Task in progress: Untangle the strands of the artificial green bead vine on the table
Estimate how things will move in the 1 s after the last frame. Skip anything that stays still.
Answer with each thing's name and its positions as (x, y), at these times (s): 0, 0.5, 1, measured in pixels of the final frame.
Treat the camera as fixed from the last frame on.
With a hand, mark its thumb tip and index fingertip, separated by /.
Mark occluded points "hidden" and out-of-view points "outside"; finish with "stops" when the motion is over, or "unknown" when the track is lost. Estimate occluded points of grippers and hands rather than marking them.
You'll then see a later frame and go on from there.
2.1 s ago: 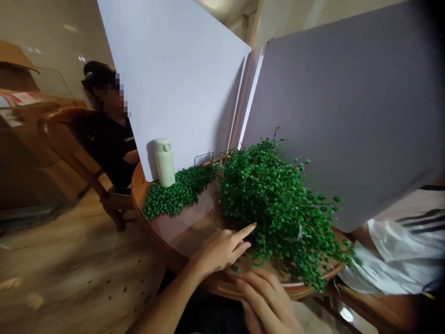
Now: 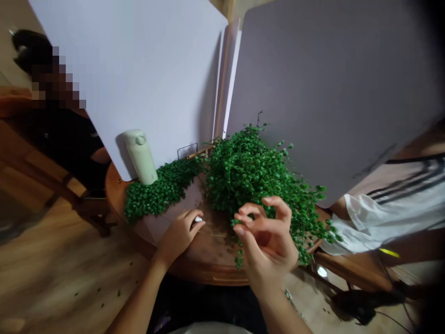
small white object: (199, 220) (196, 223) (213, 234)
left hand: (202, 221)/(203, 217) (197, 219)/(196, 218) (214, 237)/(206, 233)
right hand: (232, 220)/(238, 226) (203, 224)/(200, 218) (210, 245)/(209, 239)

